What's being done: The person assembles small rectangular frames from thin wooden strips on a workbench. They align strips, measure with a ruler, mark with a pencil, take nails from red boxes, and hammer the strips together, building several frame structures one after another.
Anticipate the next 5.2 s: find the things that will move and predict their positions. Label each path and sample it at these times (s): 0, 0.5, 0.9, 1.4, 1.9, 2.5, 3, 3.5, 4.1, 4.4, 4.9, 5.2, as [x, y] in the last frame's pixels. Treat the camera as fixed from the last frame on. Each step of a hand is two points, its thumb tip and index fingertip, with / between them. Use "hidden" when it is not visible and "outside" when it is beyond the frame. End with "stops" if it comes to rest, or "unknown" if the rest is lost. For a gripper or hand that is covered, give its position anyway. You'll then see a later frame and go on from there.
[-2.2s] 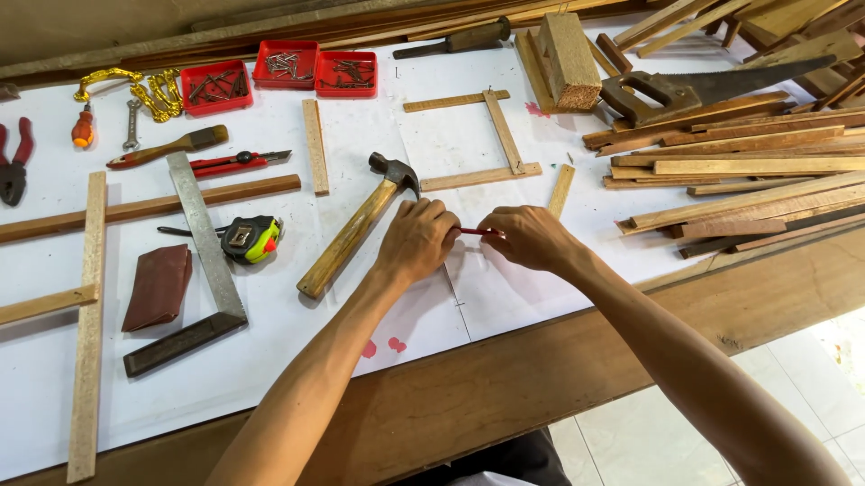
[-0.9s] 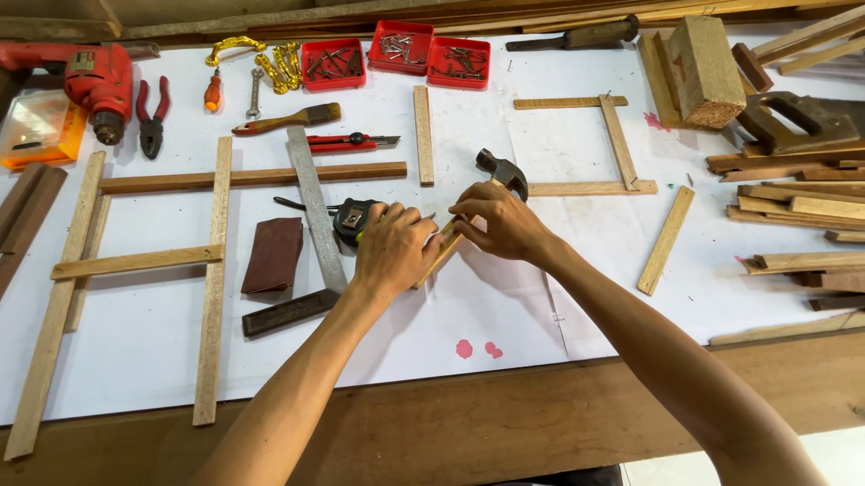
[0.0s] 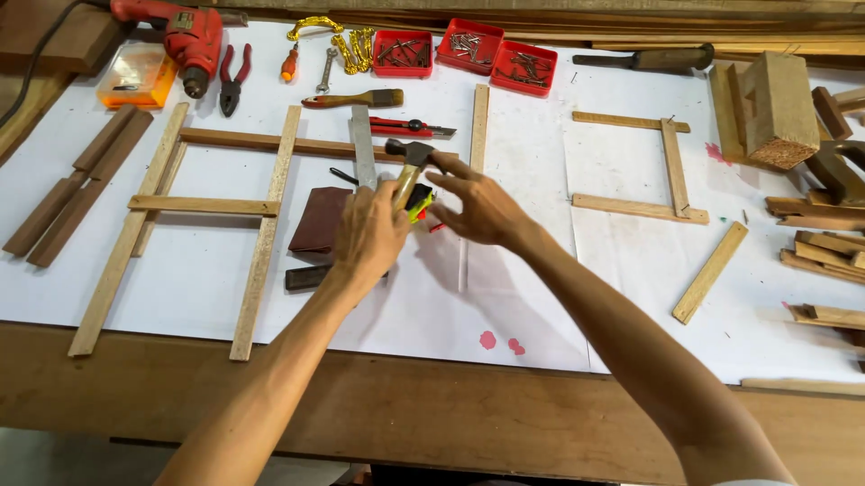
claw hammer with wooden handle: [396, 205] [374, 215] [385, 223] stops
pale wooden strip: [478, 132] [478, 132] [489, 122] [493, 115] [552, 142] [575, 146] [572, 145] [564, 145] stops
small three-strip wooden frame: [657, 167] [657, 167] [657, 167] [657, 167] [657, 167] [657, 167] [657, 167] [657, 167] [672, 151] [728, 146] outside outside
left hand: [403, 217]/[394, 188] [423, 201]/[409, 183] [489, 145]/[472, 142] [495, 144]/[475, 144] [526, 178]/[516, 172] [530, 144]/[534, 145] [528, 148]/[535, 146] [607, 182]/[603, 169] [645, 209]/[635, 203] [692, 209]/[684, 205] outside outside
right hand: [435, 208]/[427, 175] [436, 217]/[422, 179] [497, 165]/[500, 119] [497, 175]/[498, 127] [556, 179]/[554, 139] [608, 156]/[603, 139] [603, 158]/[599, 147] [658, 163]/[669, 146] [684, 173]/[696, 170] [745, 173]/[759, 167] outside outside

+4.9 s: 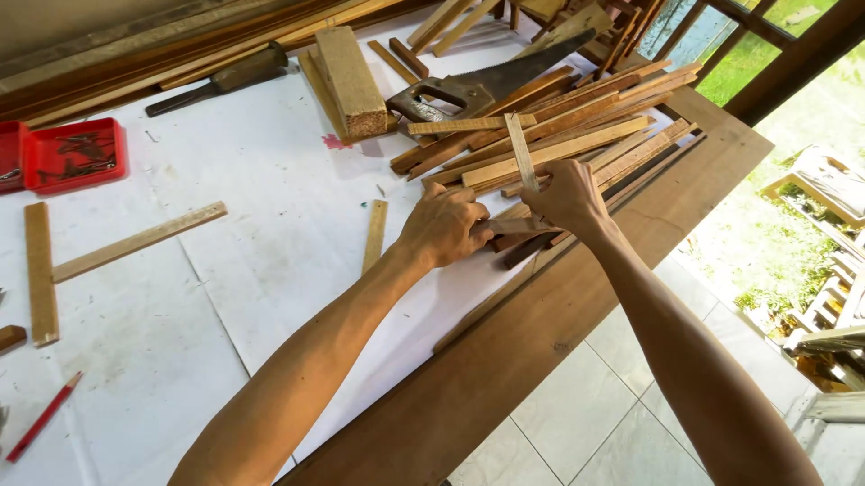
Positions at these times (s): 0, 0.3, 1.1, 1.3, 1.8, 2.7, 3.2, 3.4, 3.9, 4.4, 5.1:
pale wooden strip: [139, 242] [139, 242] [139, 242] [139, 242] [156, 227] [170, 221] [163, 223] [138, 233] [150, 221] stops
brown wooden strip: [42, 273] [42, 273] [42, 273] [42, 273] [42, 273] [42, 273] [42, 273] [42, 273] [69, 269] [68, 225] [201, 292]
left hand: [490, 239]/[481, 226] [493, 242]/[484, 229] [282, 282]/[275, 270] [229, 279]/[223, 267] [170, 238]/[154, 227] [171, 230]/[170, 219] [166, 226]/[156, 229] [139, 243]/[125, 236] [84, 253]/[62, 265] [85, 232]/[72, 239] [201, 298]/[200, 295]
right hand: [525, 193]/[531, 177] [525, 198]/[535, 185] [297, 236]/[297, 211] [258, 242]/[254, 213] [222, 209]/[222, 197] [231, 203]/[225, 193] [209, 220]/[203, 204] [180, 242]/[165, 222] [100, 222]/[70, 223] [97, 196]/[91, 188] [260, 266]/[253, 260]

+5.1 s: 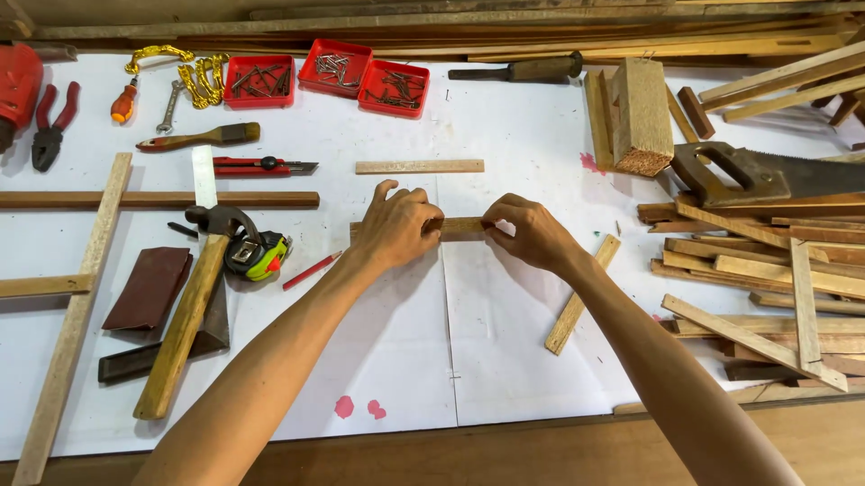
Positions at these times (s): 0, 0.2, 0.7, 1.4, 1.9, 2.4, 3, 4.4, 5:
yellowish wooden strip: [580, 296] [580, 296] [580, 296] [580, 296] [580, 296] [580, 296] [610, 278] [440, 226] [475, 192]
left hand: [434, 234]/[433, 231] [434, 234]/[433, 228] [446, 207]/[412, 167] [442, 184]/[409, 136] [505, 200]/[497, 167] [609, 301]/[580, 281] [610, 291]/[593, 272] [440, 216]/[437, 241] [474, 187]/[469, 190]
right hand: [488, 233]/[485, 225] [488, 233]/[485, 223] [465, 205]/[479, 168] [469, 176]/[480, 145] [555, 224]/[570, 163] [630, 310]/[630, 269] [625, 305]/[630, 264] [442, 198]/[436, 198] [474, 169]/[478, 167]

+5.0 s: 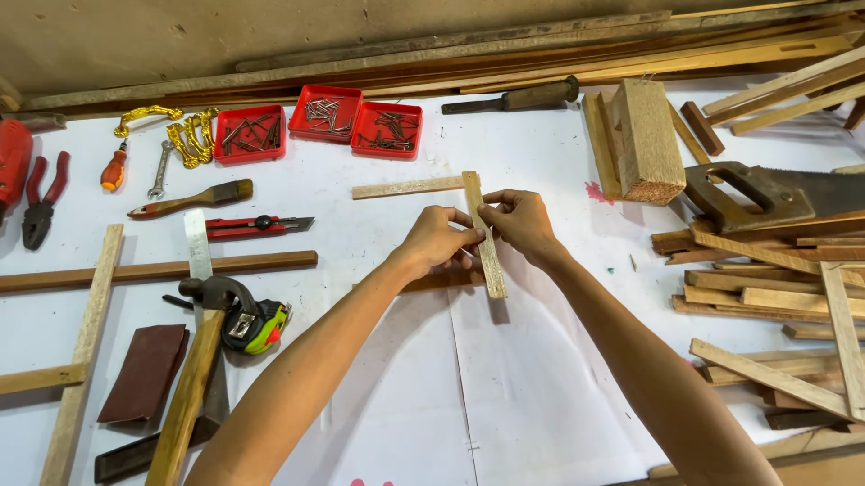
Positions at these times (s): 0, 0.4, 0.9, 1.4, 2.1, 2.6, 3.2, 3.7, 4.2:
left hand: [482, 232]/[478, 233] [470, 222]/[466, 223] [468, 227]/[462, 229] [469, 227]/[464, 228] [481, 259]/[467, 248] [488, 290]/[478, 256] [476, 310]/[474, 263] stops
right hand: [481, 208]/[484, 203] [481, 197]/[482, 179] [477, 199]/[474, 185] [479, 201]/[471, 182] [482, 198]/[476, 184] [503, 266]/[491, 247] [504, 288]/[493, 271] [502, 294]/[491, 279] [500, 296]/[489, 282]

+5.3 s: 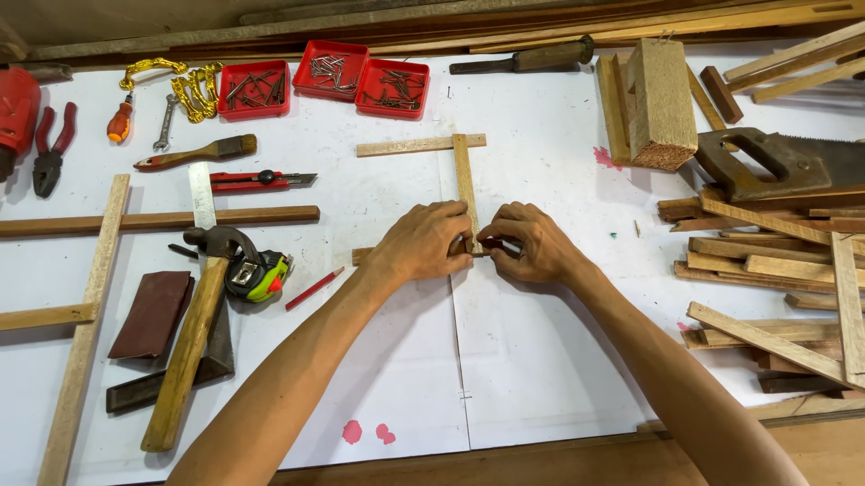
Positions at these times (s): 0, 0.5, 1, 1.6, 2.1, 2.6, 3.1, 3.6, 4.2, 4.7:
brown wooden strip: [426, 252] [400, 235] stops
yellowish wooden strip: [466, 193] [448, 183] stops
small metal nail: hidden hidden hidden hidden hidden hidden [362, 89] [365, 93] [445, 176] [463, 217]
left hand: [467, 266]/[453, 250] [464, 273]/[460, 229] [369, 240]/[360, 224] [335, 150]/[328, 145] [349, 98]/[351, 105] [362, 98]/[360, 99] [360, 90]/[357, 87] [361, 98]/[360, 95] [433, 187]/[432, 173] [455, 237]/[450, 231]
right hand: [496, 254]/[485, 240] [488, 252]/[485, 227] [434, 208]/[435, 186] [384, 123]/[385, 109] [387, 103]/[385, 99] [378, 107]/[385, 106] [371, 94]/[377, 89] [377, 105]/[379, 99] [456, 187]/[448, 164] [471, 212]/[469, 207]

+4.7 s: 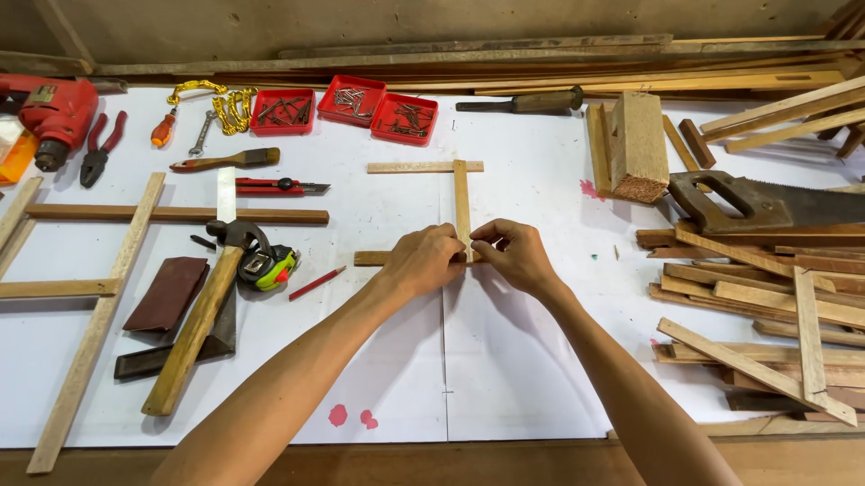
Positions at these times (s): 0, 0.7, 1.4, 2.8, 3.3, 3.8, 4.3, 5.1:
claw hammer with wooden handle: [201, 313] [201, 313] [201, 313] [201, 313] [210, 317] [201, 314] [324, 258] [382, 250]
small metal nail: [469, 248] [464, 251] [471, 247] [436, 259] stops
left hand: [461, 266]/[457, 261] [461, 265]/[454, 267] [474, 242]/[459, 256] [209, 247]/[201, 231] [217, 288]/[201, 273] [213, 290]/[199, 276] [336, 270]/[327, 254] [394, 248]/[388, 252]
right hand: [477, 245]/[475, 240] [470, 249]/[469, 246] [472, 251]/[468, 246] [244, 256]/[217, 214] [235, 243]/[205, 223] [245, 242]/[214, 227] [359, 234]/[359, 222] [441, 276]/[440, 238]

